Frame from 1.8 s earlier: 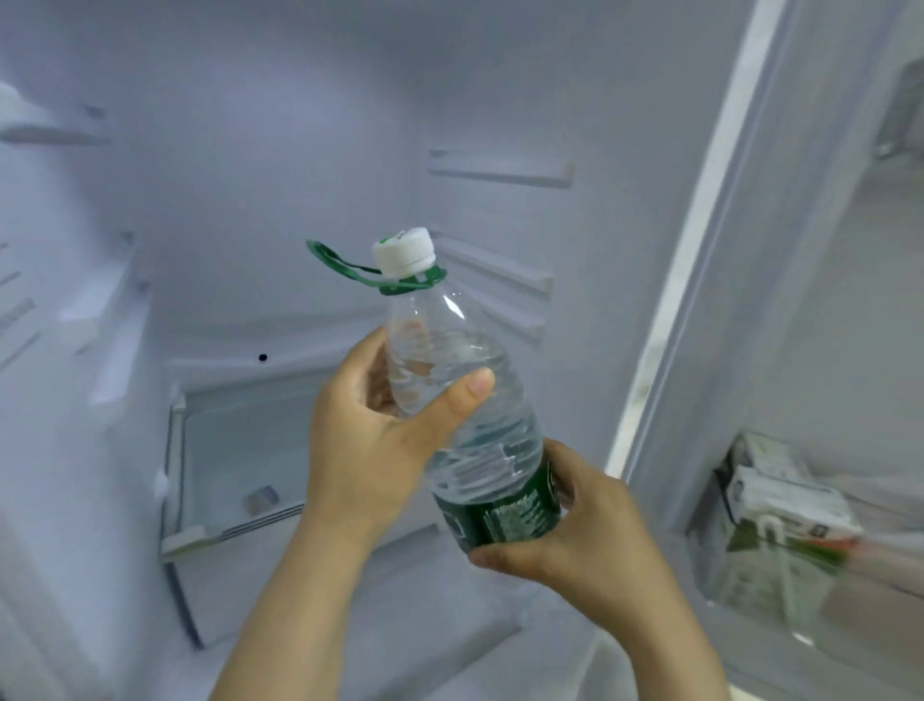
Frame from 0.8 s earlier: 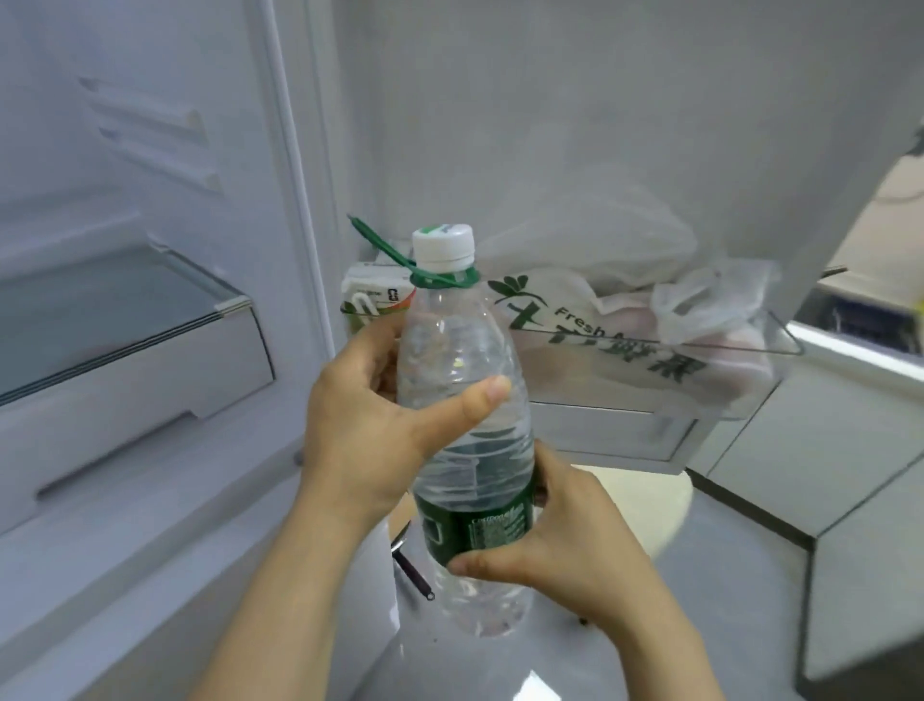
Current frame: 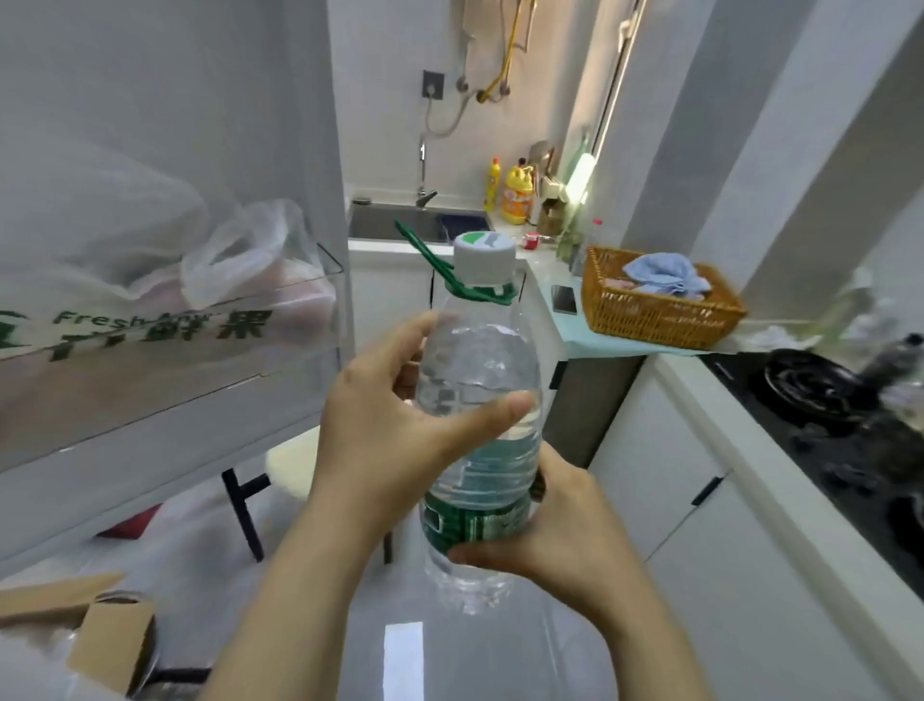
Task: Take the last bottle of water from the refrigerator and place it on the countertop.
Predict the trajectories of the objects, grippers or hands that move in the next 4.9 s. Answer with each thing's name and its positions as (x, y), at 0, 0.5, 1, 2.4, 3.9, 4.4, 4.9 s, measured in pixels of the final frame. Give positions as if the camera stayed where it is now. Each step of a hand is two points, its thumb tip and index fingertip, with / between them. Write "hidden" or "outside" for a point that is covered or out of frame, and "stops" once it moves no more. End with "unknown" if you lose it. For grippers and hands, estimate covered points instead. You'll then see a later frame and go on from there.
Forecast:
large clear water bottle with white cap, green label and handle: (481, 431) (862, 447) outside outside outside outside outside
left hand: (535, 407)/(479, 321) outside outside outside outside outside outside
right hand: (453, 558)/(479, 451) (839, 552)/(852, 479) outside outside outside outside outside

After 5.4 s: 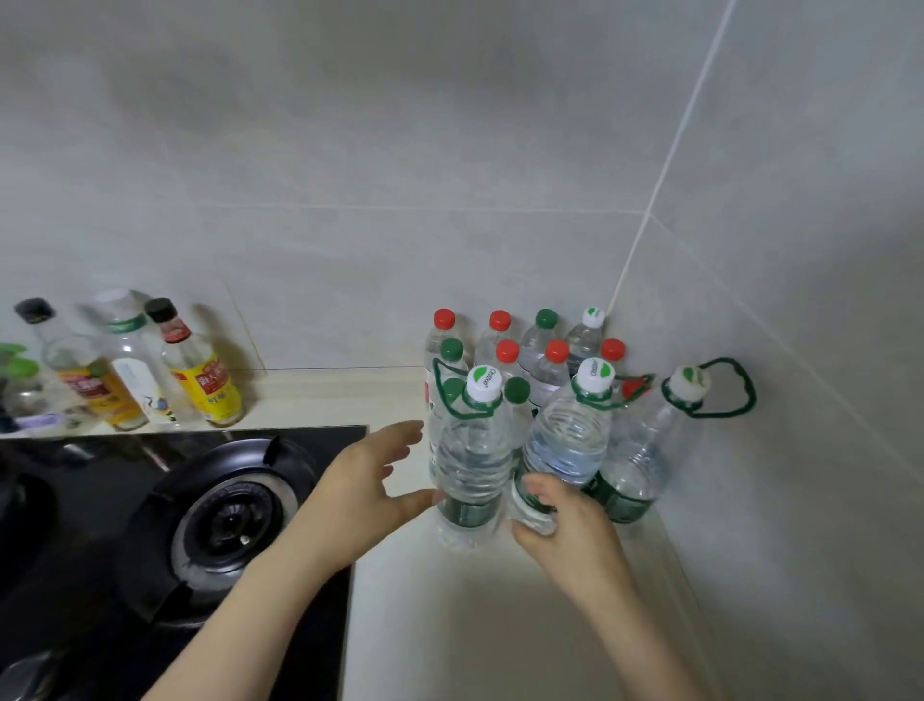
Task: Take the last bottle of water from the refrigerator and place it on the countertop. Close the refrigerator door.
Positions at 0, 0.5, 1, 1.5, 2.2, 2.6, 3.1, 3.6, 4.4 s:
left hand: (440, 495)/(425, 421) (349, 533)/(347, 450) (191, 545)/(183, 446) (72, 594)/(9, 457) unknown
right hand: (509, 523)/(521, 477) (455, 523)/(456, 452) (326, 478)/(304, 387) (243, 430)/(181, 323) unknown

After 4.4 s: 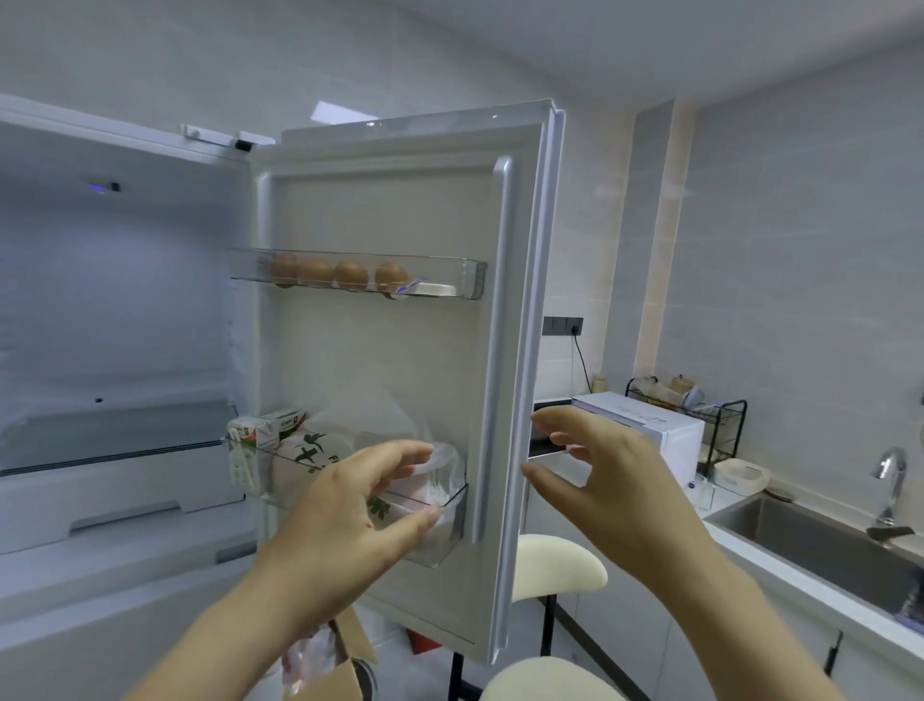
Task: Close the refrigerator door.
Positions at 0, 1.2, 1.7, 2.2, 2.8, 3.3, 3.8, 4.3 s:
white refrigerator door: (393, 369) (424, 382) (382, 392) (215, 403) (107, 363) (88, 322) (76, 319) (93, 313)
left hand: (439, 512)/(437, 448) (444, 528)/(438, 486) (368, 526)/(359, 477) (180, 565)/(162, 497) outside outside outside outside
right hand: (521, 466)/(527, 412) (505, 444)/(530, 381) (449, 450)/(453, 422) (263, 487)/(260, 456) (82, 491)/(84, 419) outside outside outside

